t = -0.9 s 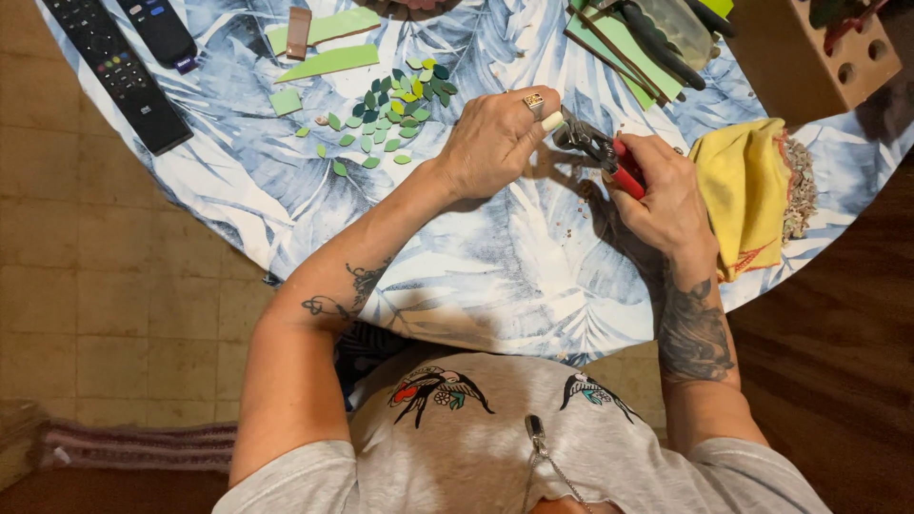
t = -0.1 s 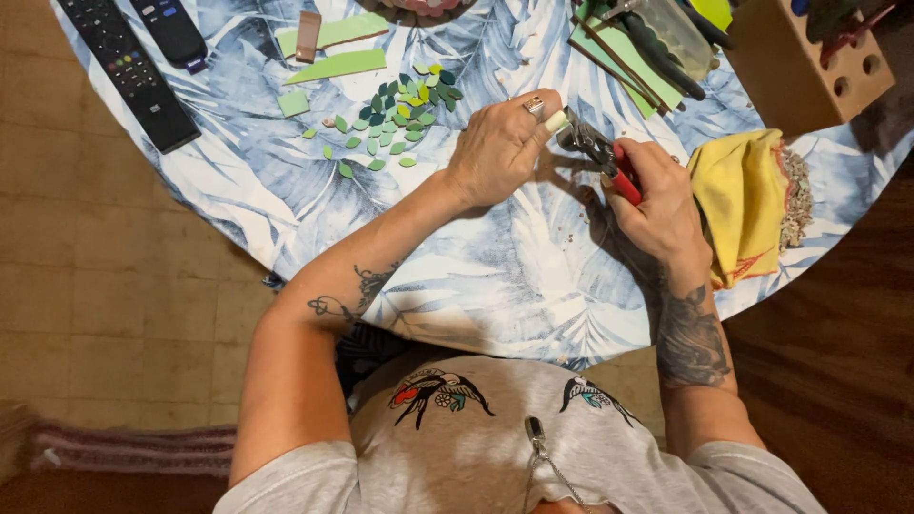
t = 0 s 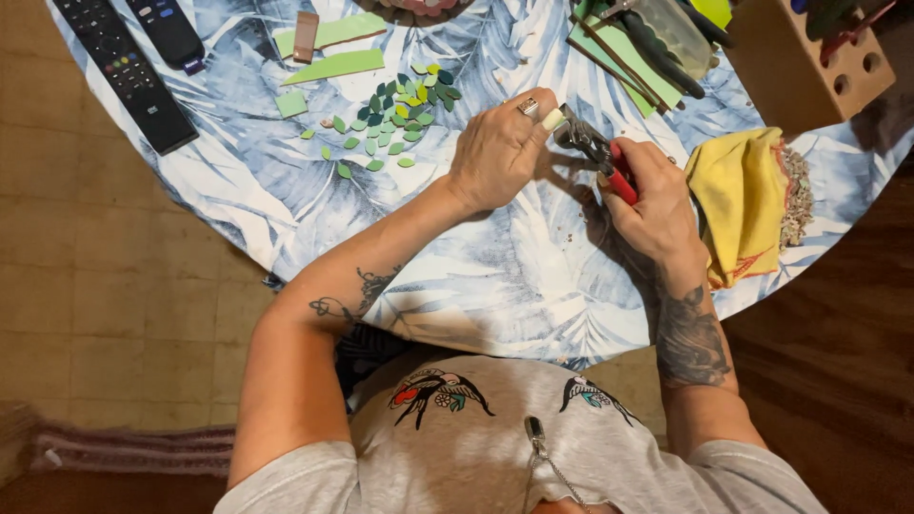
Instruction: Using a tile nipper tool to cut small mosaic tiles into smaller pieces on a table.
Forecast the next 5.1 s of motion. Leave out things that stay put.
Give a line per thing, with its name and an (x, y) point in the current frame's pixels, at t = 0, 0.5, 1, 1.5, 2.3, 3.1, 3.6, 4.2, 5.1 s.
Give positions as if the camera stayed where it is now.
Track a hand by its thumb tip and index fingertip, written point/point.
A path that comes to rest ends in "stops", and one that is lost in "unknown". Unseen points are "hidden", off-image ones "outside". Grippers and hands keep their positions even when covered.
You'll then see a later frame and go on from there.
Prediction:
red-handled tile nippers: (601, 157) (603, 161) (609, 161) (648, 134) (638, 138) (661, 167) (658, 160) (669, 142) (670, 139)
small green mosaic tile piece: (564, 113) (566, 116) (571, 119) (578, 129) hidden hidden hidden (589, 155) (584, 156)
left hand: (552, 116)/(525, 143) (555, 116)/(539, 133) (560, 118)/(542, 140) (560, 134)/(557, 152) (576, 146)/(564, 154) (590, 168)/(583, 183) (588, 152)/(582, 174) (583, 144)/(570, 171) (580, 141)/(564, 175)
right hand: (609, 189)/(612, 145) (609, 187)/(615, 146) (629, 190)/(624, 167) (635, 170)/(634, 148) (620, 172)/(627, 144) (596, 180)/(617, 164) (588, 191)/(608, 162) (586, 190)/(600, 162) (596, 189)/(610, 156)

